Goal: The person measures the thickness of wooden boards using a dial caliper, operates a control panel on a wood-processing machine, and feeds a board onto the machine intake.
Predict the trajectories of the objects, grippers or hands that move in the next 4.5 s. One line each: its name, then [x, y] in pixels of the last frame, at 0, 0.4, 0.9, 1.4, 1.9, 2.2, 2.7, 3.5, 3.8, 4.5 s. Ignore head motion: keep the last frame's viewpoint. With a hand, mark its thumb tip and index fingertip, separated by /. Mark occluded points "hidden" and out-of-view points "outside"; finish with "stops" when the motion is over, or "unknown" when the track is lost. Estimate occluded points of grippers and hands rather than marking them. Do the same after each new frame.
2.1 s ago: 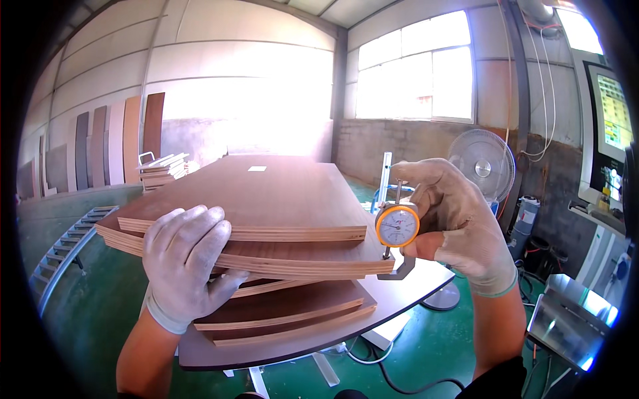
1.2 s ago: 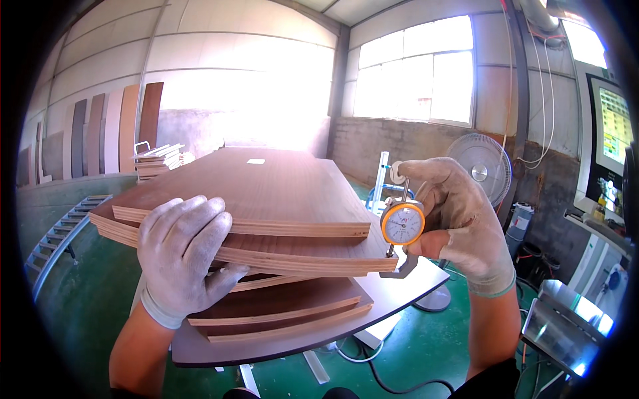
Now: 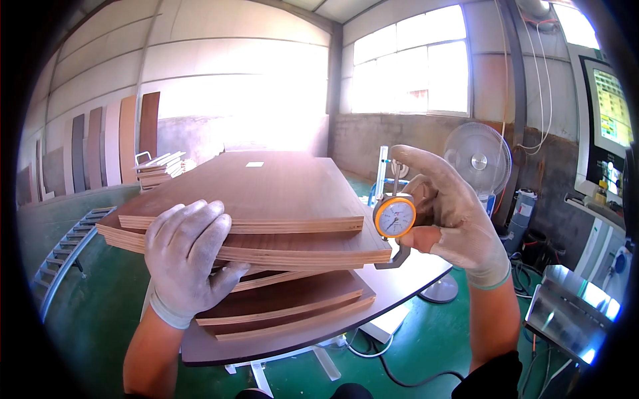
orange-rimmed dial thickness gauge: [395, 217] [386, 207] [387, 207] [387, 209] [384, 207] [387, 207] [383, 206] [387, 209] [390, 217] [393, 213]
left hand: [238, 263]/[224, 221] [234, 261]/[221, 220] [244, 259]/[222, 220] [236, 258]/[220, 218] [268, 275]/[241, 225] [356, 271]/[350, 236] [358, 256]/[351, 238] [334, 273]/[342, 214] [300, 267]/[316, 204] [302, 265]/[315, 206]
right hand: [407, 247]/[396, 154] [399, 232]/[385, 158] [397, 233]/[386, 160] [395, 235]/[387, 159] [394, 232]/[388, 155] [398, 230]/[389, 156] [375, 231]/[381, 151] [382, 217]/[382, 160] [386, 226]/[392, 151] [387, 222]/[391, 157]

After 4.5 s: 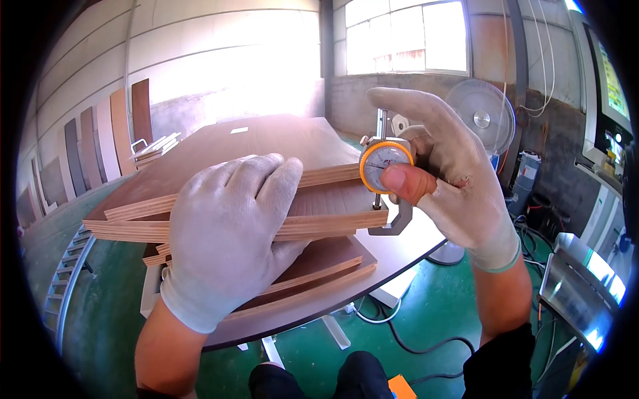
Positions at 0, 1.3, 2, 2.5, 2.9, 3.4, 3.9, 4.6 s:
orange-rimmed dial thickness gauge: [385, 168] [384, 171] [390, 173] [392, 174] [390, 172] [410, 187] [398, 228] [367, 230]
brown plywood board with white label: [250, 149] [250, 149] [250, 149] [250, 149] [250, 149] [241, 148] [247, 142] [244, 136]
brown plywood board: [305, 213] [305, 213] [305, 213] [305, 213] [178, 230] [336, 209] [318, 201] [338, 176]
left hand: [288, 234]/[293, 165] [295, 231]/[291, 167] [307, 236]/[294, 171] [324, 245]/[294, 175] [317, 233]/[296, 182] [301, 219]/[296, 175] [289, 218]/[280, 161] [314, 182]/[289, 146]
right hand: [379, 179]/[379, 101] [377, 167]/[381, 107] [383, 170]/[385, 110] [383, 171]/[390, 110] [384, 172]/[392, 107] [405, 192]/[418, 105] [402, 252]/[404, 142] [366, 242]/[399, 182]

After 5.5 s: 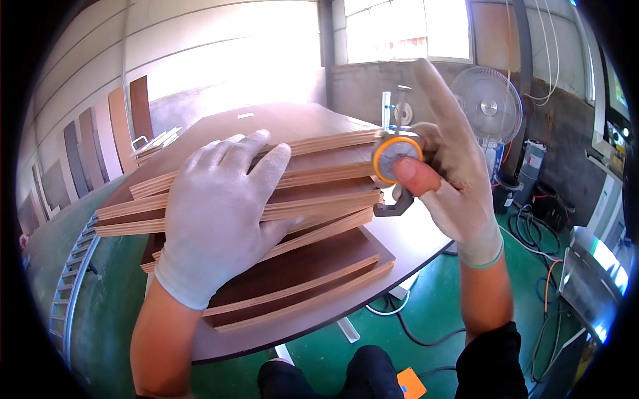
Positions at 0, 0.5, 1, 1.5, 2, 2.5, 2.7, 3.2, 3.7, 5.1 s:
orange-rimmed dial thickness gauge: [396, 161] [377, 154] [384, 154] [380, 154] [372, 152] [373, 153] [374, 153] stops
right hand: [390, 170]/[420, 71] [368, 159]/[372, 94] [379, 159]/[374, 98] [370, 150]/[370, 100] [366, 144]/[367, 100] [365, 142]/[367, 102] [366, 141]/[367, 100] [370, 142]/[371, 101] [370, 153]/[368, 94] [376, 148]/[371, 101]

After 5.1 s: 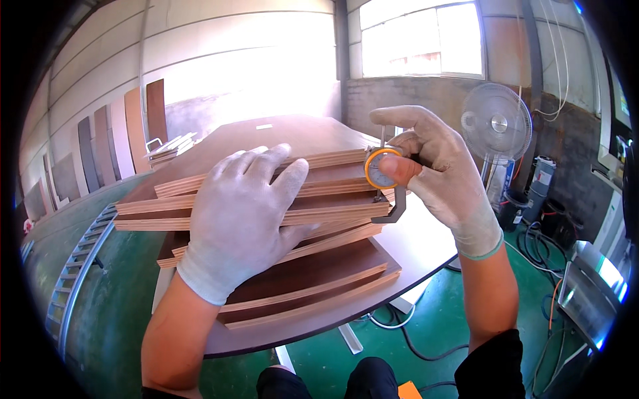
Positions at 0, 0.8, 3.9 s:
orange-rimmed dial thickness gauge: [383, 169] [404, 144] hidden
left hand: [301, 222]/[299, 163] [295, 223]/[297, 164] [336, 185]/[330, 156]
right hand: [381, 163]/[378, 119] [399, 136]/[397, 99] [440, 206]/[432, 186]

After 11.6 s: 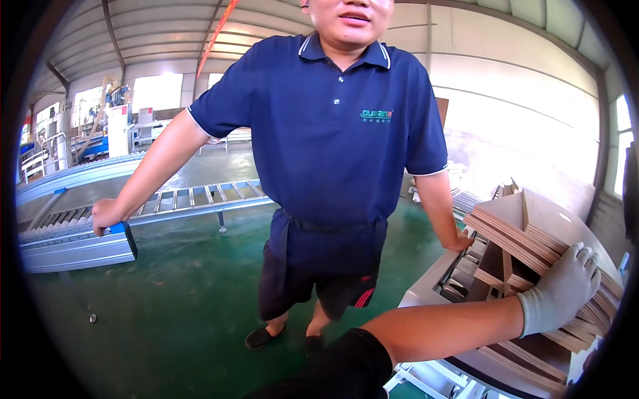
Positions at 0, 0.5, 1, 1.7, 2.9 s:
left hand: [584, 295]/[594, 269] [583, 294]/[592, 269] [578, 293]/[588, 267] outside/[453, 365] [488, 356]/[498, 333]

